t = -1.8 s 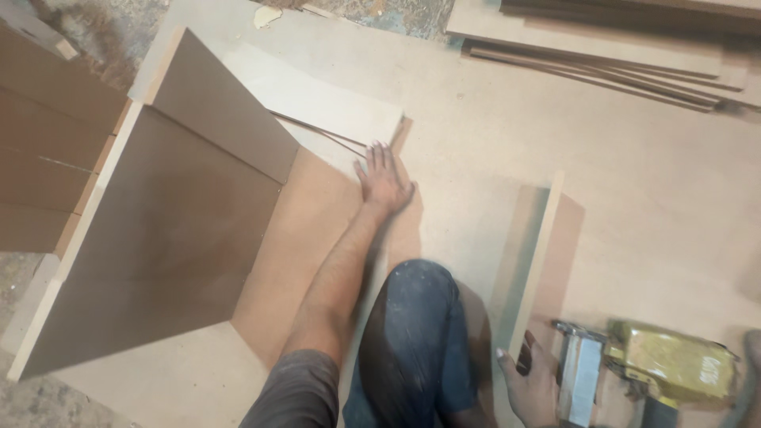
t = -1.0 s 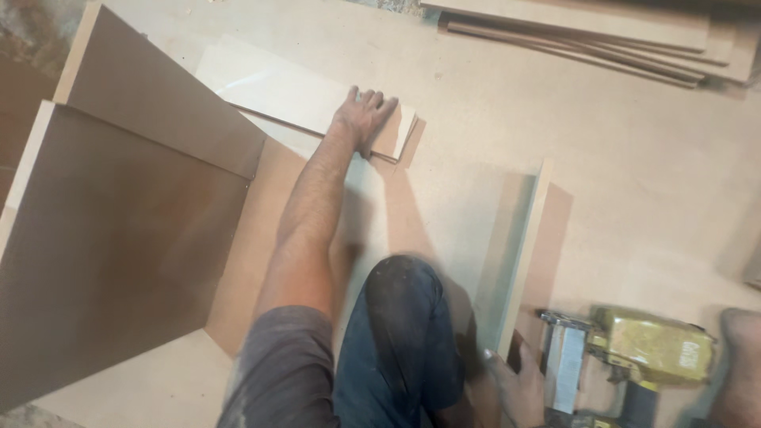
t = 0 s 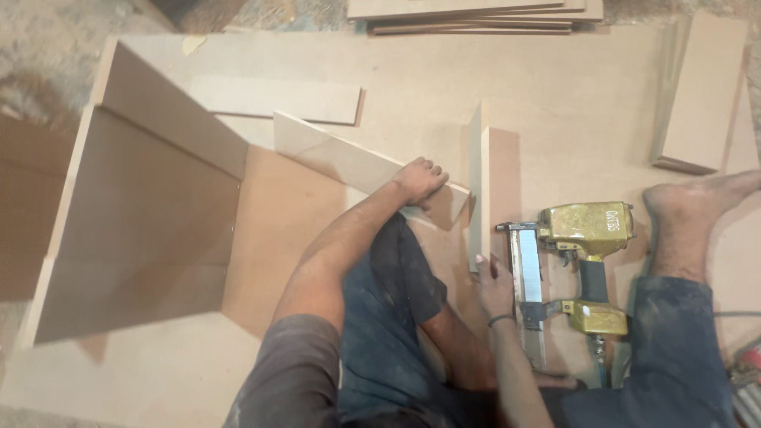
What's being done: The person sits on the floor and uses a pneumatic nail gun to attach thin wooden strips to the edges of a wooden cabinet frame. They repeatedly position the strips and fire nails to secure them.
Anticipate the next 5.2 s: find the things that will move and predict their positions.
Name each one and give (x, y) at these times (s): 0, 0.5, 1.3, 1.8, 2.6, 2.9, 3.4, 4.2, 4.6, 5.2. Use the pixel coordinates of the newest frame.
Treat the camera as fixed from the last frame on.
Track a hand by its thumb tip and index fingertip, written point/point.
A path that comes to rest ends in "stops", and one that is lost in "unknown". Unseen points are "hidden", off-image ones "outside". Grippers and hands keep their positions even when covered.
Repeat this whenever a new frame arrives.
long MDF strip: (366, 166) (363, 194) (359, 204) stops
short MDF board: (480, 188) (482, 158) (483, 137) (482, 138) (479, 139) (479, 137) (480, 134) (475, 139) (475, 144) (473, 153)
left hand: (428, 215)/(443, 180) (460, 220)/(444, 203) (466, 223)/(447, 208) (476, 224)/(469, 213) (474, 227)/(466, 215) (474, 226)/(463, 217) (474, 225)/(471, 205) (459, 225)/(478, 212) stops
right hand: (482, 258)/(481, 254) (476, 234)/(476, 237) (482, 206)/(483, 201) (471, 232)/(477, 221) (470, 233)/(475, 221) (470, 233)/(475, 222) (471, 231)/(476, 218) (469, 235)/(470, 230) stops

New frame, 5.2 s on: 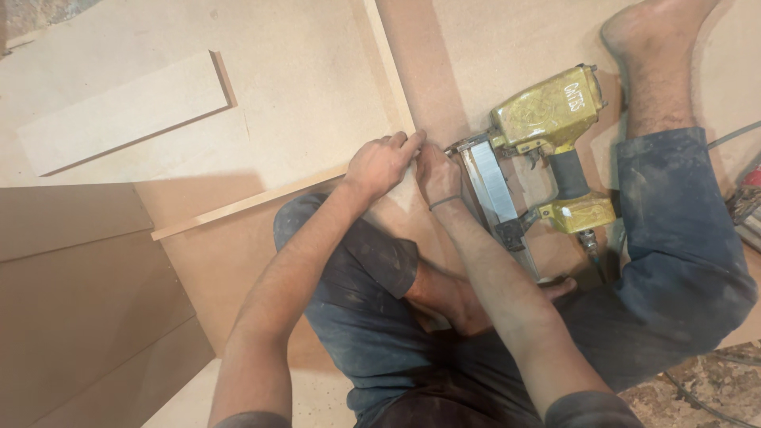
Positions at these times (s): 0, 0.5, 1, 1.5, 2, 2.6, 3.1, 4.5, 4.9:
yellow pneumatic nail gun: (548, 140) (548, 140) (548, 140) (548, 140) (548, 140) (546, 144) (528, 144) (518, 150) (538, 151)
long MDF strip: (285, 190) (288, 188) (288, 189) (288, 192) (288, 191) (288, 191) (299, 191) (297, 188) (300, 184)
short MDF board: (388, 57) (392, 70) (392, 78) (392, 83) (392, 83) (390, 90) (392, 99) (384, 86) (390, 76)
left hand: (406, 157)/(420, 132) (411, 153)/(419, 130) (412, 156)/(417, 134) (412, 157)/(417, 134) (412, 157)/(417, 135) (405, 157)/(415, 138) (391, 171)/(411, 148) (398, 165)/(410, 148) (410, 159)/(390, 147)
right hand: (421, 154)/(421, 150) (417, 152)/(417, 141) (418, 156)/(418, 146) (417, 155)/(417, 150) (417, 154)/(419, 150) (543, 154)/(567, 135) (523, 162)/(507, 154) (514, 174)/(499, 167) (533, 178)/(516, 167)

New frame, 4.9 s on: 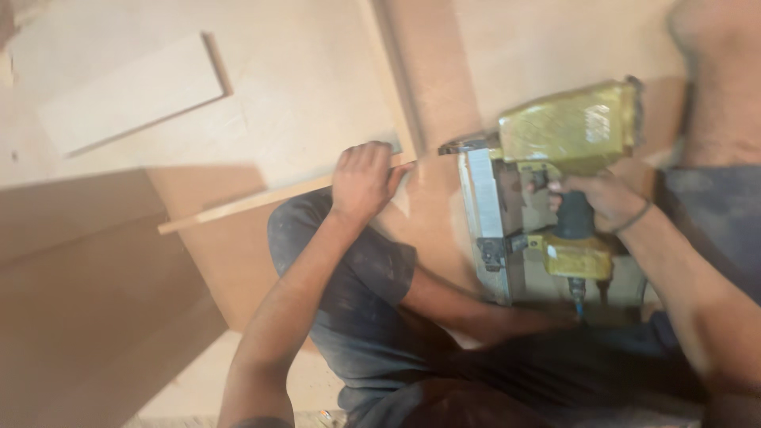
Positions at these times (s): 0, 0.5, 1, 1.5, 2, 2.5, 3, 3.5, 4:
yellow pneumatic nail gun: (561, 160) (565, 158) (555, 152) (555, 150) (555, 153) (556, 158) (561, 155) (546, 156) (549, 154)
short MDF board: (390, 69) (396, 84) (396, 89) (397, 91) (396, 91) (394, 95) (391, 83) (389, 87) (395, 90)
left hand: (410, 164)/(388, 151) (409, 168)/(392, 161) (409, 171)/(392, 165) (406, 171)/(397, 136) (411, 168)/(417, 135) stops

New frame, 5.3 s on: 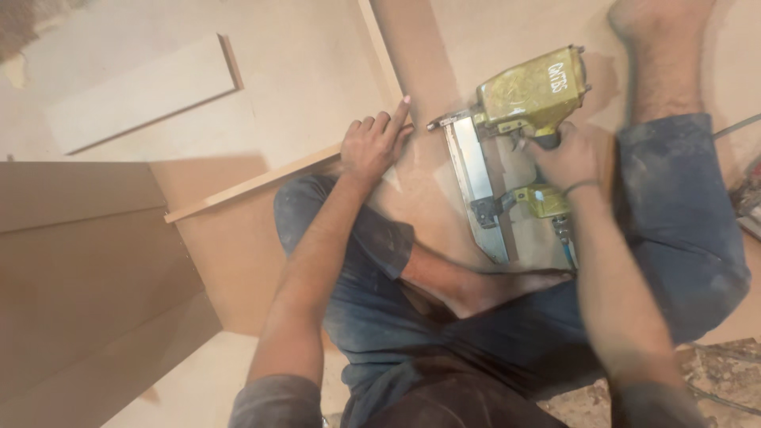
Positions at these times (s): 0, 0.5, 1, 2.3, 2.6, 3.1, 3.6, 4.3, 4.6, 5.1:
yellow pneumatic nail gun: (529, 125) (528, 112) (528, 112) (528, 112) (528, 112) (528, 112) (549, 118) (577, 138) (571, 145) (577, 139)
long MDF strip: (285, 170) (287, 166) (261, 168) (351, 131) (352, 138) (353, 157) (396, 144) (391, 143) (370, 146) (356, 164)
short MDF board: (383, 50) (373, 9) outside (182, 49) (190, 71) (187, 84) (232, 66) (222, 73) (206, 88) (196, 89)
left hand: (408, 127)/(406, 95) (405, 125)/(395, 110) (391, 94)/(357, 74) (208, 147)/(242, 138) (208, 162)/(213, 155) (210, 164)/(213, 158) (240, 150)/(242, 146) (314, 172)/(289, 157) (298, 174)/(273, 165) (286, 182)/(258, 181)
right hand: (525, 148)/(551, 133) (447, 253)/(461, 223) (452, 237)/(462, 209) (379, 138)/(377, 111) (378, 145)/(378, 123) (500, 113)/(534, 92) (546, 147)/(584, 118) (563, 167)/(612, 135) (563, 176)/(611, 138) outside

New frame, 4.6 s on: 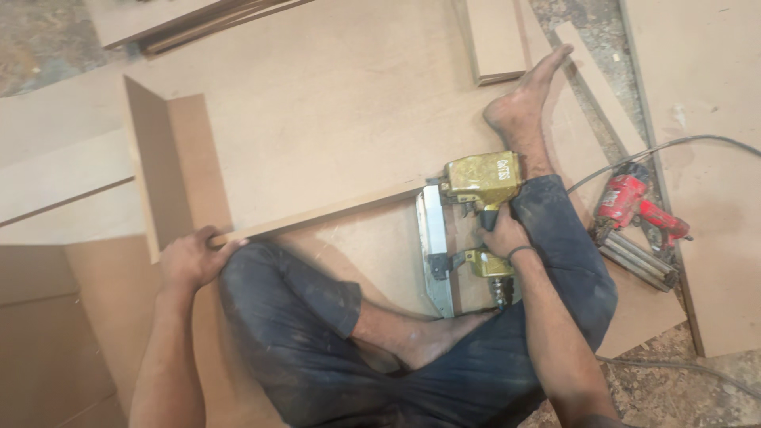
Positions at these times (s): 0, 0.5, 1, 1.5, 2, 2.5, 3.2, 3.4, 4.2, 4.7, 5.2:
yellow pneumatic nail gun: (479, 202) (485, 188) stops
long MDF strip: (315, 214) (302, 232) (309, 218) (299, 188) (266, 198) (269, 223) (253, 228) (257, 220) (269, 202) (276, 202) (277, 201)
short MDF board: (155, 164) (142, 166) (151, 156) (123, 164) (90, 197) (104, 183) (110, 172) (111, 170) (119, 160) (132, 154) (135, 150)
short MDF board: (496, 33) (496, 33) (494, 24) (423, 147) (374, 127) (356, 117) (353, 115) (358, 105) (371, 106) (373, 116) (372, 121)
left hand: (245, 242)/(217, 236) (231, 252)/(200, 253) (243, 238)/(217, 229) (243, 216)/(206, 220) (213, 238)/(184, 248) (198, 231)/(176, 239) (379, 215)/(365, 195) (382, 200)/(369, 183) (392, 164)/(373, 161) (391, 167)/(374, 162) (392, 166)/(378, 152)
right hand: (479, 230)/(506, 198) (478, 89)/(528, 49) (467, 86)/(481, 84) (476, 202)/(449, 190) (412, 197)/(405, 178) (391, 183)/(393, 172) (386, 179)/(385, 172) (388, 163)/(387, 159) (393, 169)/(393, 150) (394, 171)/(398, 167) (391, 175)/(398, 172)

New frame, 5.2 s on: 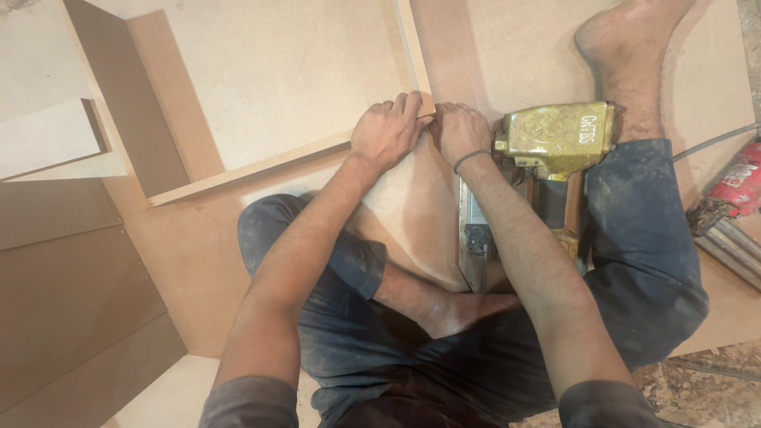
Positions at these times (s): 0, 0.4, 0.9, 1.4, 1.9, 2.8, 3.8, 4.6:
left hand: (430, 117)/(414, 97) (427, 123)/(434, 91) (426, 124)/(434, 94) (423, 126)/(434, 95) (423, 124)/(435, 92) (422, 124)/(435, 94) (425, 124)/(434, 94) (422, 127)/(427, 102)
right hand: (431, 122)/(440, 118) (431, 125)/(438, 123) (427, 127)/(437, 124) (427, 127)/(435, 125) (427, 125)/(436, 125) (429, 127)/(437, 126) (430, 126)/(437, 124) (543, 184)/(590, 164)

